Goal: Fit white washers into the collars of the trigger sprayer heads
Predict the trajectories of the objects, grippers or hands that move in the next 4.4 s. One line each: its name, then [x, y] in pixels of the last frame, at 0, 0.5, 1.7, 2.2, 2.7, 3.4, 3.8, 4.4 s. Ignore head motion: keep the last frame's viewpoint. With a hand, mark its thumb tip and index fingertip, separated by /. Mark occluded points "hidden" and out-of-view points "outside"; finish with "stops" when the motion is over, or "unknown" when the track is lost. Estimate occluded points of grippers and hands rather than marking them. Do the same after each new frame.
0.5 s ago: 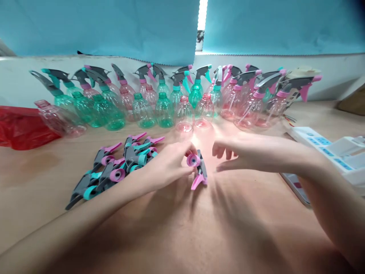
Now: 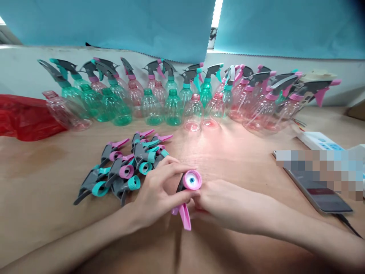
grey trigger sprayer head with pink collar: [185, 195] [178, 199] [180, 203] [180, 201] [183, 205] [183, 207] [181, 206] [182, 209]
left hand: [195, 191]/[196, 172] [190, 196]/[191, 181] [187, 196]/[188, 182] [186, 197]/[189, 178] [187, 199]/[191, 182] [187, 202]/[192, 185] stops
right hand: [195, 214]/[195, 217] [190, 186]/[193, 186] [192, 194]/[190, 183] [183, 197]/[191, 177] [186, 200]/[186, 182] [183, 198]/[184, 182] [181, 197]/[183, 183] [180, 197]/[182, 185]

